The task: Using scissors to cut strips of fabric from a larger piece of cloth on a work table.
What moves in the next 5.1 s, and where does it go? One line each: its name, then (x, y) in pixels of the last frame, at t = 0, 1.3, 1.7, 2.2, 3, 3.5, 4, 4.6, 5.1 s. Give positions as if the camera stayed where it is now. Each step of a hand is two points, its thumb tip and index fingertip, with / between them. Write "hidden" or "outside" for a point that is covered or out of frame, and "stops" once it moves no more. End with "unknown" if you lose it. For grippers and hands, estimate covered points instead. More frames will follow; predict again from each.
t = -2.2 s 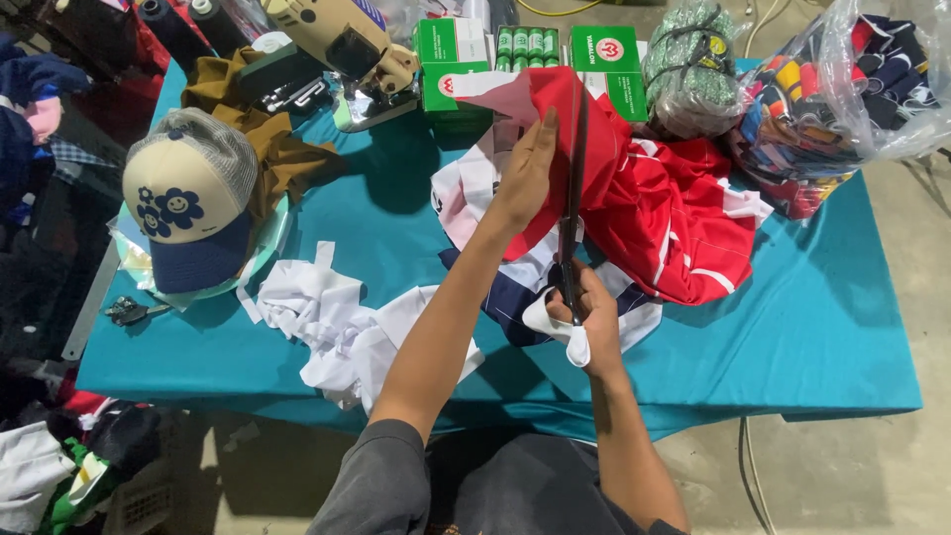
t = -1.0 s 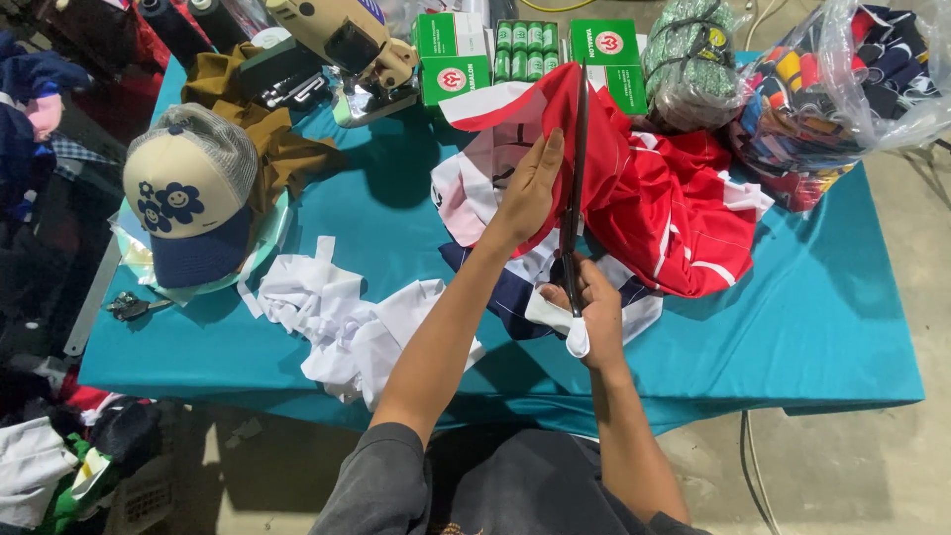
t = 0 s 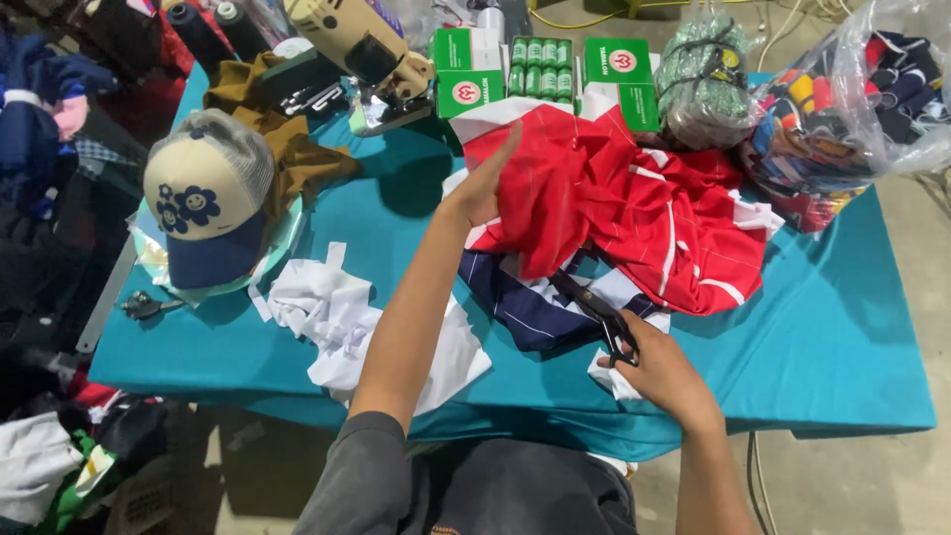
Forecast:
large black scissors: (587, 302) (581, 300) (582, 305) (579, 274) (570, 252) (572, 255) (598, 289) (585, 311) (578, 277)
red, white and navy cloth: (609, 204) (609, 203) (612, 207) (613, 202) (611, 202) (610, 200) (598, 183) (614, 203) (613, 206)
left hand: (518, 127)/(550, 149) (548, 101)/(554, 107) (556, 106)/(561, 122) (546, 127)/(544, 144) (548, 128)/(557, 144) (545, 133)/(559, 147) (504, 50)/(508, 47) (561, 143)/(575, 125) (555, 146)/(575, 147)
right hand: (597, 363)/(606, 320) (626, 401)/(586, 363) (623, 405)/(582, 353) (588, 361)/(566, 332) (551, 320)/(557, 315) (552, 327)/(562, 286) (626, 373)/(584, 324) (610, 404)/(576, 352) (571, 369)/(563, 330)

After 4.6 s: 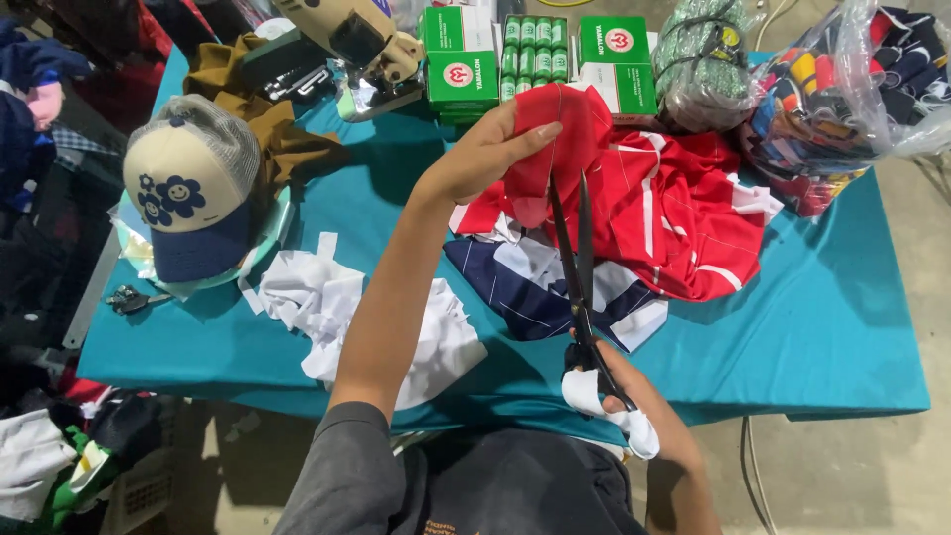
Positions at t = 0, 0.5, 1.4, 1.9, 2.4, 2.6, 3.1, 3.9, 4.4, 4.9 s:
large black scissors: (580, 303) (572, 269) (569, 248) (568, 246) (583, 313) (614, 320) (582, 326) (561, 321) (559, 289) (563, 264)
left hand: (554, 131)/(569, 111) (548, 133)/(569, 134) (546, 143)/(573, 151) (551, 140)/(577, 146) (483, 116)/(497, 118) (461, 65)/(486, 49) (521, 139)/(522, 164) (530, 148)/(502, 188) (534, 164)/(530, 197) (543, 172)/(554, 209)
right hand: (605, 398)/(571, 344) (566, 363)/(557, 323) (548, 318)/(553, 299) (545, 313)/(554, 284) (618, 378)/(578, 345) (657, 396)/(594, 345) (609, 414)/(565, 358) (586, 409)/(556, 378) (565, 382)/(550, 346) (556, 342)/(546, 318)

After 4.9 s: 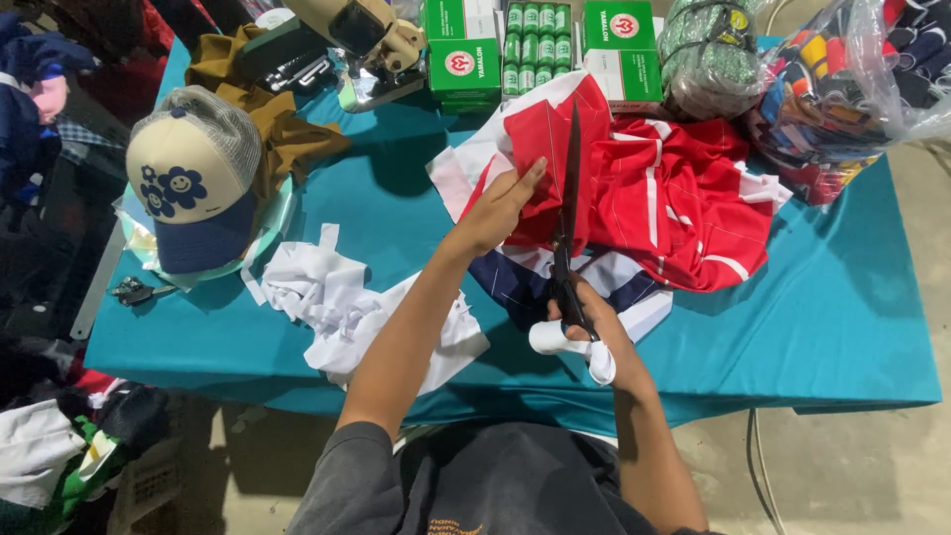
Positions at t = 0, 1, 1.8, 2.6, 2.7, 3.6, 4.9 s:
large black scissors: (563, 253) (563, 253) (561, 253) (604, 322) (618, 323) (573, 327) (558, 259)
left hand: (542, 159)/(554, 196) (533, 162)/(560, 175) (524, 157)/(554, 159) (490, 88)/(514, 72) (499, 115)/(523, 99) (546, 162)/(557, 146) (536, 156)/(546, 131)
right hand: (556, 331)/(547, 307) (545, 321)/(550, 303) (543, 323)/(549, 284) (637, 400)/(584, 349) (665, 422)/(596, 350) (608, 409)/(556, 353) (546, 338)/(543, 315)

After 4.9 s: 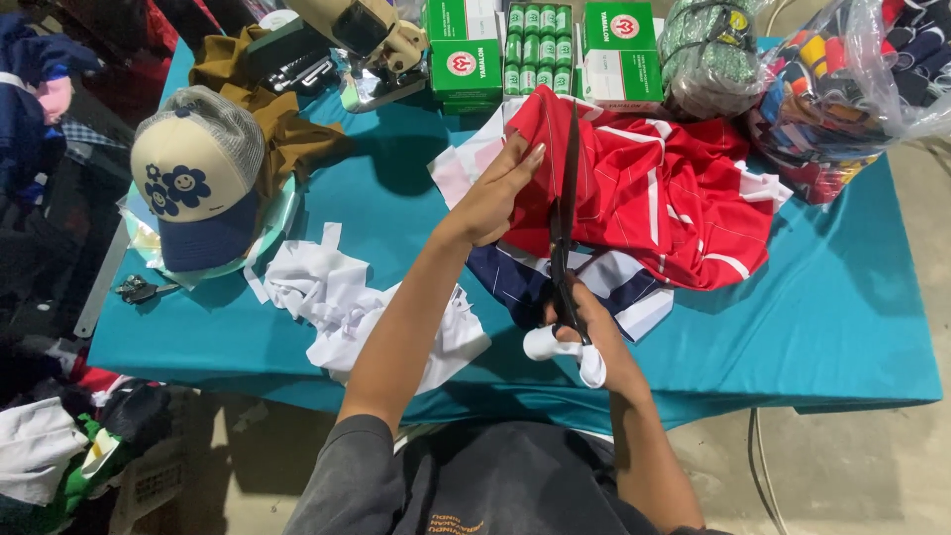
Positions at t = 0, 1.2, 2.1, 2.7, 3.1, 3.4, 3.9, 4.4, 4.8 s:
large black scissors: (560, 256) (557, 246) (587, 319) (570, 305) (559, 266) (557, 250) stops
left hand: (538, 154)/(548, 129) (539, 141)/(537, 110) (527, 142)/(538, 129) (531, 140)/(547, 126) (518, 142)/(528, 134) (520, 141)/(534, 132) (529, 134)/(542, 120) (531, 128)/(548, 114) (532, 125)/(550, 113)
right hand: (548, 334)/(546, 312) (540, 313)/(548, 271) (618, 407)/(573, 343) (584, 391)/(553, 334) (547, 352)/(546, 317) (536, 327)/(547, 311) (534, 322)/(552, 268) (532, 327)/(548, 275) (535, 316)/(553, 271)

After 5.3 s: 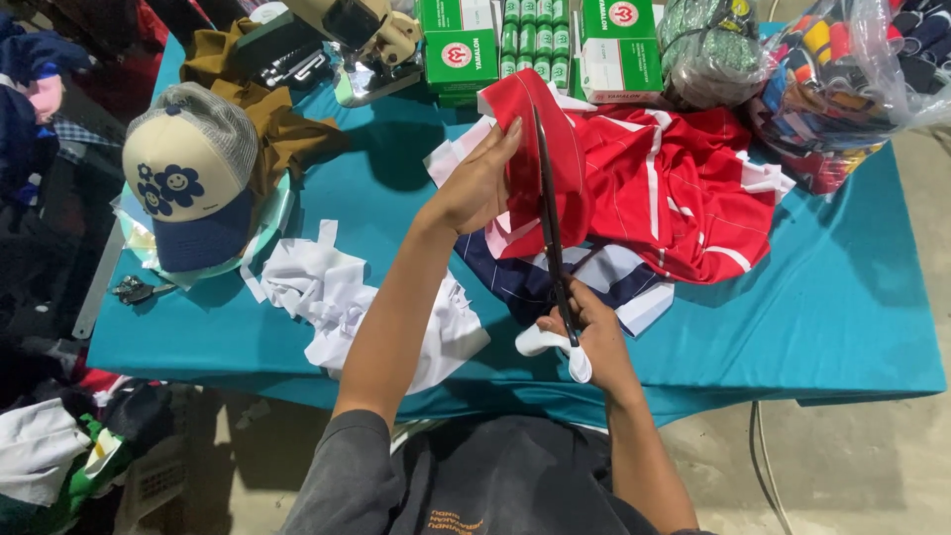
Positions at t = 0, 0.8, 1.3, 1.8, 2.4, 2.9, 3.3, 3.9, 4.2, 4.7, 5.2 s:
large black scissors: (553, 245) (564, 250) (562, 247) (581, 333) (565, 325) (564, 299) (559, 278) (547, 268) (542, 255) (547, 236) (544, 235)
left hand: (523, 120)/(541, 108) (523, 164)/(538, 149) (536, 157)/(547, 137) (465, 109)/(518, 120) (512, 124)/(537, 112) (508, 128)/(528, 118) (536, 144)/(538, 175) (511, 128)/(524, 152) (514, 118)/(529, 129) (522, 130)/(537, 136) (519, 128)/(533, 127)
right hand: (534, 318)/(549, 271) (543, 325)/(551, 279) (536, 316)/(546, 282) (602, 413)/(566, 357) (581, 407)/(551, 342) (573, 375)/(550, 334) (549, 358)/(545, 312) (534, 345)/(537, 303) (530, 335)/(530, 304) (530, 320)/(530, 288) (525, 306)/(528, 282)

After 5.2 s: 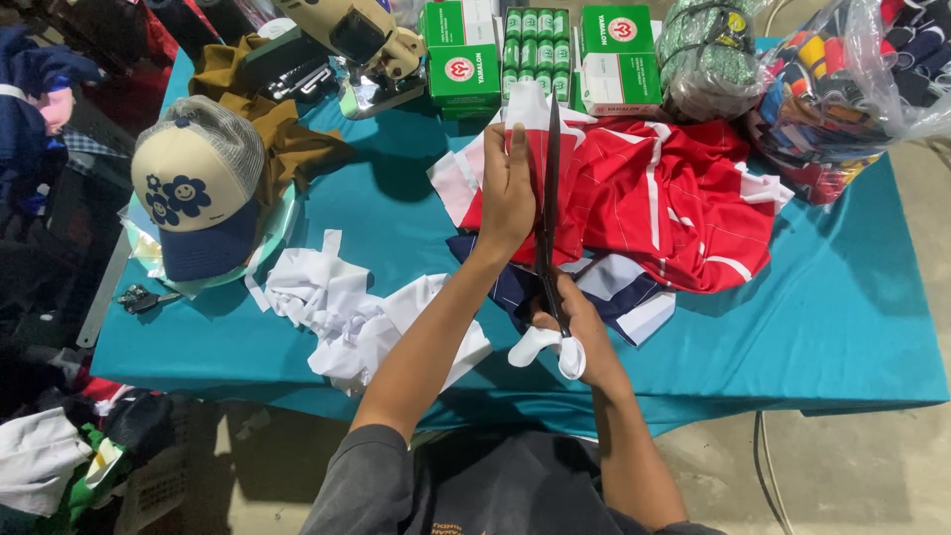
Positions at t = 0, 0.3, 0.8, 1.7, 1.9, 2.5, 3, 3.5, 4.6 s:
large black scissors: (545, 242) (546, 240) (547, 212) (538, 165) (544, 162) (536, 171) (541, 170) stops
left hand: (521, 137)/(535, 136) (521, 137)/(535, 137) (519, 111)/(538, 110) (506, 84)/(523, 115) (512, 90)/(522, 111) (502, 86)/(516, 91) (520, 96)/(527, 89) (524, 100)/(531, 89) (535, 107)/(541, 98)
right hand: (527, 313)/(530, 289) (525, 306)/(531, 287) (529, 277)/(535, 272) (525, 229)/(537, 219) (522, 222)/(543, 221) (518, 244)/(544, 230) (518, 240)/(536, 229) (519, 230)/(543, 231) (521, 226)/(539, 224)

